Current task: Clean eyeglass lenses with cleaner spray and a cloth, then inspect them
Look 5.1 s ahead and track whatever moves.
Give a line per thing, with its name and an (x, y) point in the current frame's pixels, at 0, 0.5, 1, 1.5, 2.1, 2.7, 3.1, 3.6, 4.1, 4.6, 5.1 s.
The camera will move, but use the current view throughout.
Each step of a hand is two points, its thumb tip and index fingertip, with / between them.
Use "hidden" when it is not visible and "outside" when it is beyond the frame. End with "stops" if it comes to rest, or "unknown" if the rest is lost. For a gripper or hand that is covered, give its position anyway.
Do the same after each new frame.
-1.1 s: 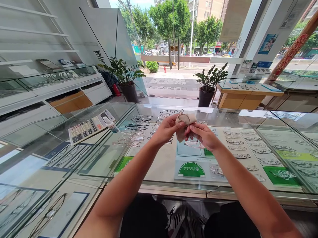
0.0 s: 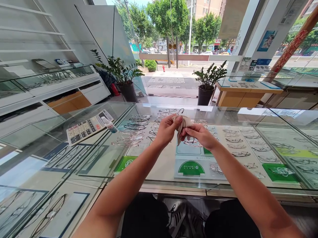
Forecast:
beige cleaning cloth: (183, 125) (184, 123) (189, 129) (189, 132) (191, 128) (187, 133) (186, 128) (184, 133) (183, 133) (187, 131) (186, 130)
thin rose-gold round eyeglasses: (186, 126) (188, 124) (198, 117) (194, 118) (194, 117) (191, 119) (192, 118) (188, 117) (190, 119) (192, 119) (198, 115)
left hand: (183, 117)/(181, 126) (183, 117)/(185, 123) (187, 120)/(188, 127) (191, 124)/(192, 130) (198, 133)/(196, 128) (190, 123)/(193, 126) (195, 129)/(191, 128) (185, 119)/(186, 126) (192, 124)/(190, 128) (195, 131)/(193, 128) (185, 118)/(185, 127)
right hand: (185, 129)/(183, 135) (189, 125)/(186, 131) (201, 114)/(197, 119) (196, 117)/(193, 121) (197, 116)/(194, 122) (193, 120)/(187, 122) (193, 120)/(191, 120) (189, 122)/(187, 119) (191, 121)/(186, 123) (193, 118)/(188, 121) (199, 115)/(194, 116)

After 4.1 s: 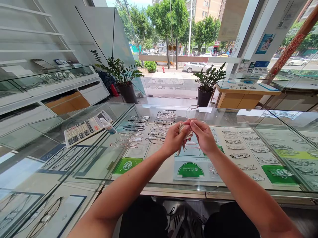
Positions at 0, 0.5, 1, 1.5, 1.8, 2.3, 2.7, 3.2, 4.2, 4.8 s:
beige cleaning cloth: (182, 135) (187, 133) (185, 132) (191, 164) (193, 162) (185, 126) (188, 124) (201, 136) (193, 165) (193, 165)
thin rose-gold round eyeglasses: (189, 121) (192, 121) (198, 117) (207, 109) (207, 108) (195, 118) (194, 119) (220, 104) (196, 124) (202, 81)
left hand: (191, 126)/(190, 130) (195, 133)/(193, 130) (185, 119)/(185, 128) (207, 148)/(198, 156) (206, 148)/(200, 152) (186, 122)/(179, 125) (193, 129)/(188, 131) (197, 137)/(193, 139) (194, 133)/(186, 112) (196, 92)/(182, 70)
right hand: (191, 123)/(185, 125) (193, 120)/(188, 123) (199, 117)/(194, 118) (208, 112)/(203, 116) (208, 112)/(204, 116) (195, 122)/(189, 123) (194, 123)/(189, 119) (217, 113)/(210, 109) (202, 125)/(201, 135) (216, 89)/(224, 72)

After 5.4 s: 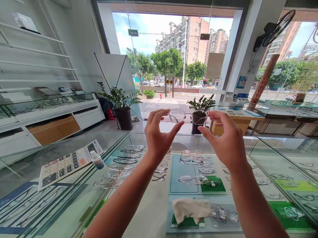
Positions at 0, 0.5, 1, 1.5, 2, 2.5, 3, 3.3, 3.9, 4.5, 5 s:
left hand: (183, 122)/(171, 111) (186, 124)/(172, 115) (187, 126)/(173, 117) (188, 127)/(177, 116) (187, 124)/(173, 115) (186, 124)/(173, 115) (186, 126)/(173, 116) (188, 126)/(173, 118) (189, 128)/(175, 120) (184, 123)/(171, 113) (181, 121)/(170, 111)
right hand: (200, 127)/(207, 113) (201, 126)/(207, 114) (202, 127)/(208, 114) (206, 126)/(212, 114) stops

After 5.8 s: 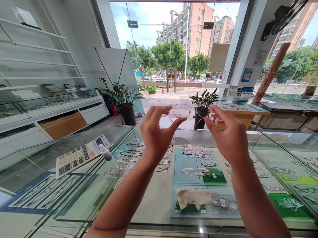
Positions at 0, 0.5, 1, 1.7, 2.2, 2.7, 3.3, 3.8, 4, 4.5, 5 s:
left hand: (186, 118)/(173, 109) (187, 118)/(174, 108) (184, 116)/(173, 106) (184, 116)/(173, 107) (187, 119)/(175, 109) (187, 118)/(175, 109) (183, 116)/(172, 105) (182, 116)/(171, 102) (183, 117)/(172, 103) (184, 117)/(170, 106) (186, 118)/(170, 108)
right hand: (206, 119)/(210, 105) (205, 119)/(209, 106) (209, 118)/(210, 105) (208, 118)/(210, 106) (205, 120)/(211, 108) (205, 120)/(209, 108) (209, 116)/(208, 104) (214, 113)/(209, 108) stops

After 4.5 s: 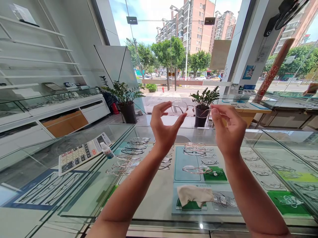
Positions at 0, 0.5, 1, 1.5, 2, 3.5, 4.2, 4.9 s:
thin rose-gold round eyeglasses: (191, 108) (191, 110) (190, 109) (189, 107) (190, 108) (194, 119) (191, 114) (200, 140)
left hand: (185, 114)/(171, 104) (187, 115)/(171, 106) (185, 115)/(168, 105) (184, 114)/(169, 102) (185, 115)/(170, 103) (196, 125)/(190, 107) (197, 122)/(195, 127) (192, 144)/(193, 147)
right hand: (214, 110)/(210, 108) (214, 109)/(211, 107) (212, 109)/(210, 107) (212, 110)/(207, 106) (213, 111)/(208, 107) (199, 120)/(197, 124) (197, 119)/(195, 119) (219, 112)/(216, 113)

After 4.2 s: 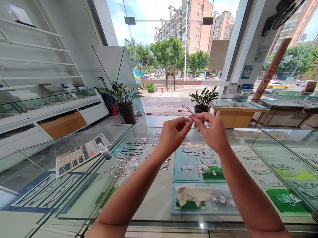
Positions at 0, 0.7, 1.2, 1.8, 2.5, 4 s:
thin rose-gold round eyeglasses: (188, 114) (198, 140) (200, 150) (201, 151) (201, 152) hidden
dark-rimmed eyeglasses: (193, 147) hidden hidden hidden (198, 145) (184, 143)
left hand: (194, 122)/(193, 127) (190, 144)/(191, 146) (192, 157)/(194, 160) (191, 156)/(194, 158) (191, 150)/(194, 153) (184, 145)/(182, 147)
right hand: (195, 119)/(192, 119) (216, 112)/(213, 113) (214, 114)/(211, 117) (209, 115)/(208, 120) (209, 116)/(208, 120) (186, 147)/(186, 149)

